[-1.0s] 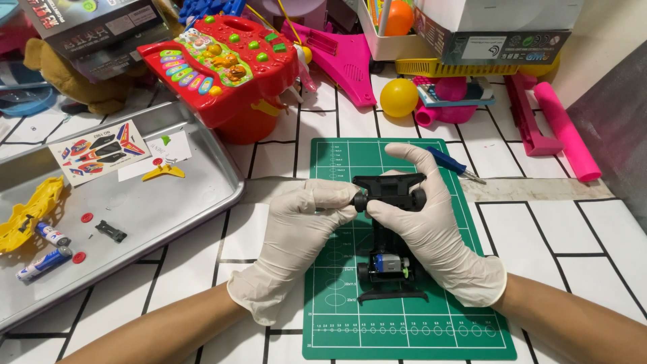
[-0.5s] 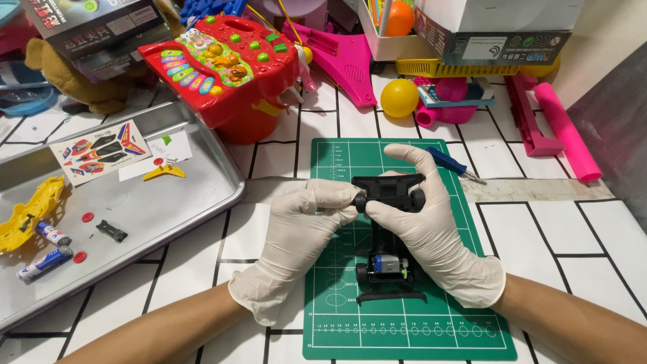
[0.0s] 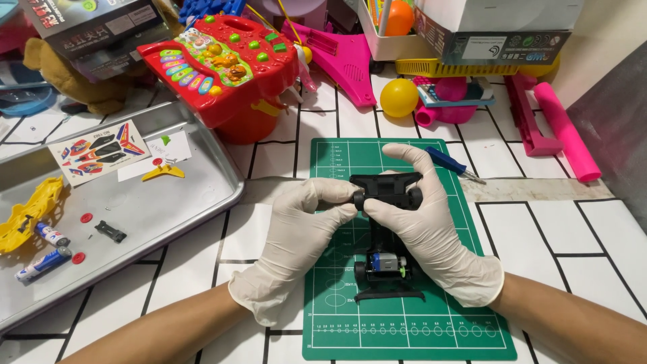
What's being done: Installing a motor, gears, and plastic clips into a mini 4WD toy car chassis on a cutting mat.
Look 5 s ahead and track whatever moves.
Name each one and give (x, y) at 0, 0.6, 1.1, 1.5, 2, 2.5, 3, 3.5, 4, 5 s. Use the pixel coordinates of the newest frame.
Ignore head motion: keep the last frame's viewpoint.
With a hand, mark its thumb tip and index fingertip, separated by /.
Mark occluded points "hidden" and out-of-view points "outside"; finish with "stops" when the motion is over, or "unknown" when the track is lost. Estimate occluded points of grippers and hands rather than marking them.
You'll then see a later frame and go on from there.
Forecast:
black toy car chassis: (387, 237) (384, 235) (374, 228) (373, 230) (375, 231) (375, 232) (378, 224) stops
colorful sticker sheet: (99, 152) (99, 152) (99, 152) (99, 152) (99, 152) (99, 152) (99, 152) (99, 152) (99, 152) (117, 146)
left hand: (358, 206)/(353, 199) (358, 205)/(345, 179) (346, 195)/(336, 161) (347, 195)/(336, 164) (350, 198)/(342, 166) (349, 205)/(344, 169) (352, 203)/(355, 174) (349, 202)/(353, 175) (205, 195)/(188, 210) (127, 173)/(132, 162)
right hand: (367, 205)/(385, 151) (371, 199)/(382, 147) (410, 170)/(395, 156) (398, 196)/(398, 164) (397, 197)/(395, 166) (393, 201)/(392, 169) (391, 200)/(392, 180) (392, 199)/(392, 181) (407, 187)/(400, 170) (441, 155)/(437, 145)

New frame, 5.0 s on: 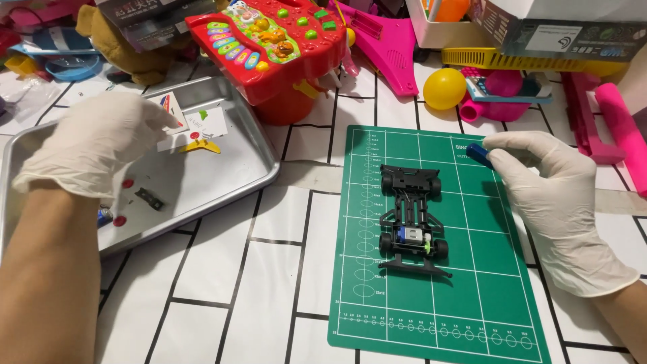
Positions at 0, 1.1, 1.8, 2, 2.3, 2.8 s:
colorful sticker sheet: (162, 114) hidden (91, 132) (114, 144) stops
left hand: (169, 142)/(173, 132) (187, 147)/(199, 143) (92, 127)/(90, 123) (93, 137)/(49, 103) (103, 176)/(76, 136) (72, 154)/(84, 133)
right hand: (493, 151)/(490, 139) (481, 163)/(476, 152) (459, 175)/(453, 165) stops

